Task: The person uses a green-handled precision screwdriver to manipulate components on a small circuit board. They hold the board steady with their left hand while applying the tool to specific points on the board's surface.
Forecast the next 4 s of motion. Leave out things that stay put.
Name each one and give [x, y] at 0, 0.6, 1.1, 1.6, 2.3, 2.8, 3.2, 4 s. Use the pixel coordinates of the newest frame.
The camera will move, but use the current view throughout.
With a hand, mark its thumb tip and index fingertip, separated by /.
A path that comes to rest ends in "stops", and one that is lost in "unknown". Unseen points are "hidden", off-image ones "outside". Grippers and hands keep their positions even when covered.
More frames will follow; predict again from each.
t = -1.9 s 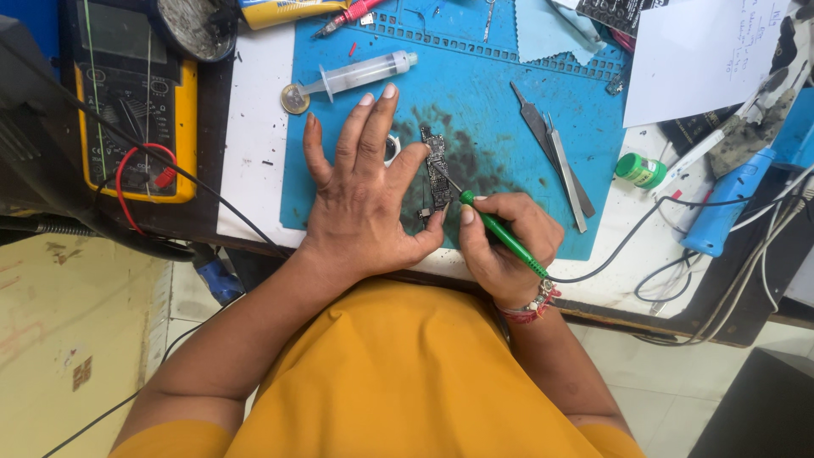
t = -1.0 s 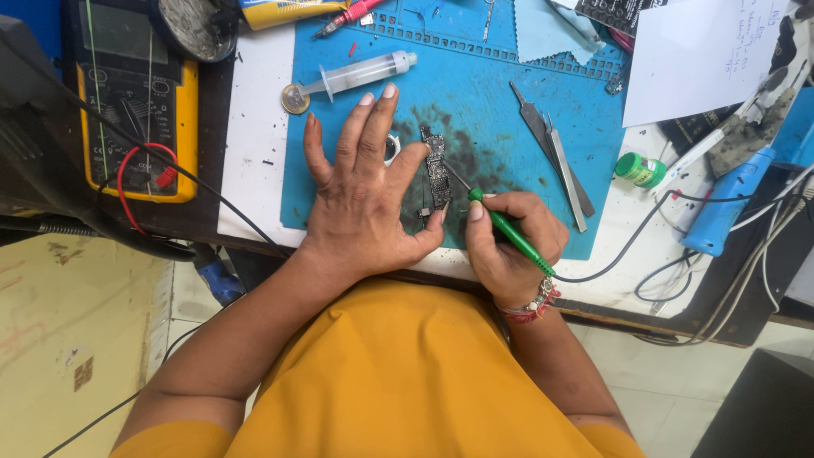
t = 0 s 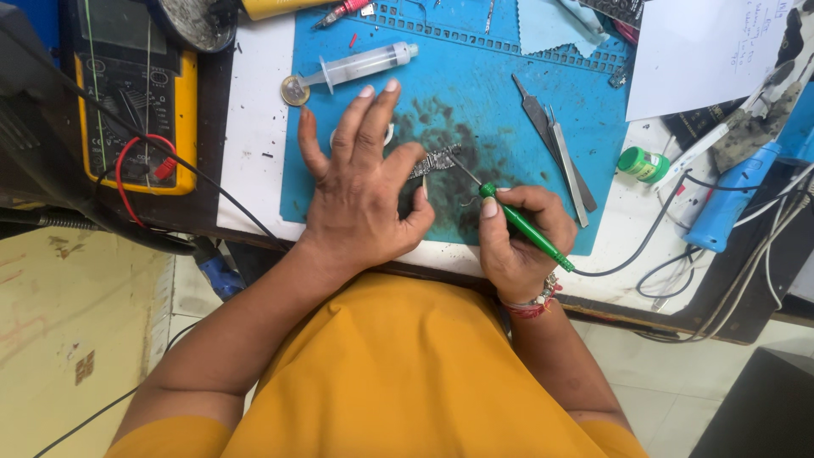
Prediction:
green-handled corded precision tool: [516, 220] [504, 223] stops
right hand: [494, 198]/[505, 195] [476, 201]/[487, 198] stops

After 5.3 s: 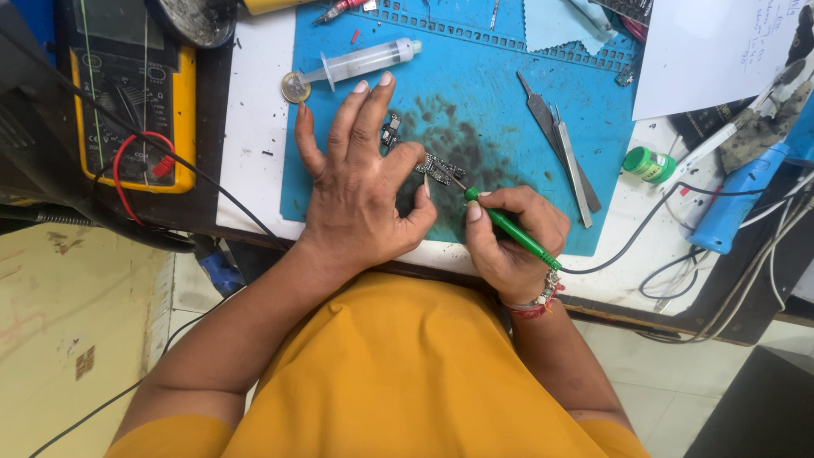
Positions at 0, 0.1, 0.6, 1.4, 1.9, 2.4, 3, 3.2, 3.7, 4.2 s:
green-handled corded precision tool: [502, 224] [502, 225] [502, 225] [502, 228] [502, 228] [502, 227] [502, 227] [502, 227] [503, 224] [489, 205]
right hand: [476, 200]/[486, 199] [476, 202]/[487, 202] [474, 202]/[486, 202] [474, 206]/[486, 204] [473, 206]/[485, 205] [474, 205]/[486, 205] [476, 204]/[486, 203] [477, 204]/[486, 202] [477, 203]/[486, 201] [463, 189]/[470, 169]

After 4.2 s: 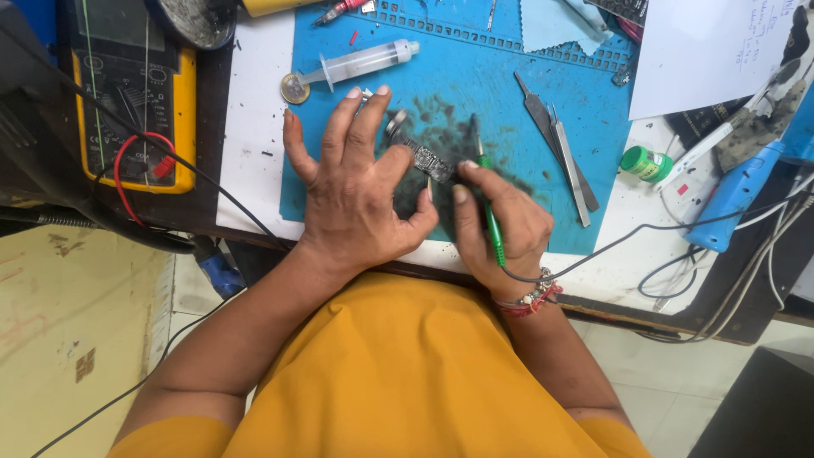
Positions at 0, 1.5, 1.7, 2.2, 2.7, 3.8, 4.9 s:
green-handled corded precision tool: [488, 204] [513, 220] [513, 221] [512, 223] [512, 222] [507, 221] [503, 224]
left hand: [426, 191]/[399, 170] [432, 204]/[421, 157] stops
right hand: [462, 188]/[469, 168] [485, 197]/[495, 194] [484, 198]/[494, 194] [483, 199]/[494, 195] [482, 198]/[493, 195] [480, 199]/[489, 196] [475, 201]/[484, 197]

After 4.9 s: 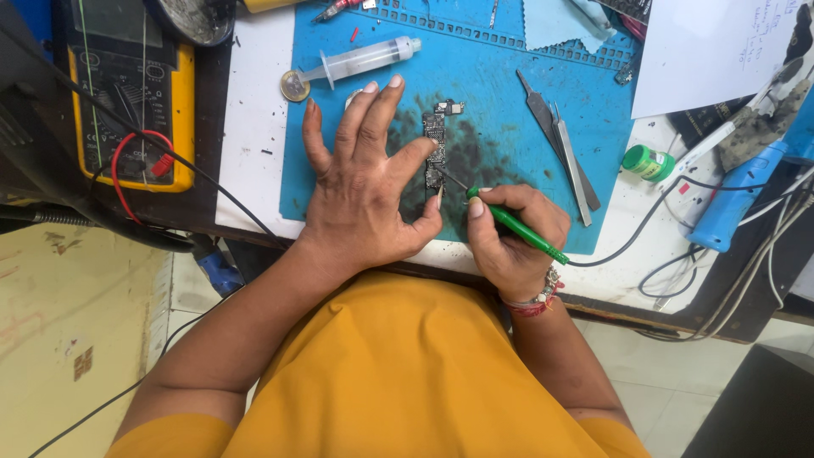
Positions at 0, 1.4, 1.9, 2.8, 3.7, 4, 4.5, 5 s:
small circuit board: [435, 148] [451, 153] [451, 151] [452, 151] [451, 151] [439, 155] stops
green-handled corded precision tool: [506, 220] [523, 220] [515, 219] [513, 219] [511, 215] [517, 208] [494, 202] [500, 207]
left hand: [436, 200]/[426, 154] [428, 186]/[420, 155] [425, 182]/[419, 156] [426, 183]/[419, 156] [426, 183]/[417, 157] [428, 166]/[420, 129] unknown
right hand: [478, 197]/[487, 194] [497, 197]/[507, 192] [485, 197]/[497, 195] [485, 197]/[496, 193] [484, 194]/[495, 190] [490, 182]/[501, 177] [469, 178]/[477, 172] [475, 183]/[486, 177]

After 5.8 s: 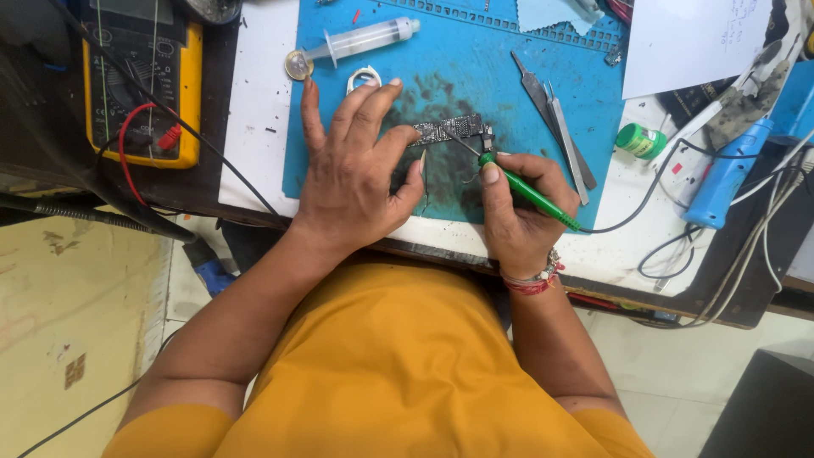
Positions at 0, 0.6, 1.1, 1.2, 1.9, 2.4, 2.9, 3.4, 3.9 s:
green-handled corded precision tool: [521, 188] [520, 191] [515, 192] [513, 190] [508, 190] [507, 189] [513, 189] [508, 189] [503, 190]

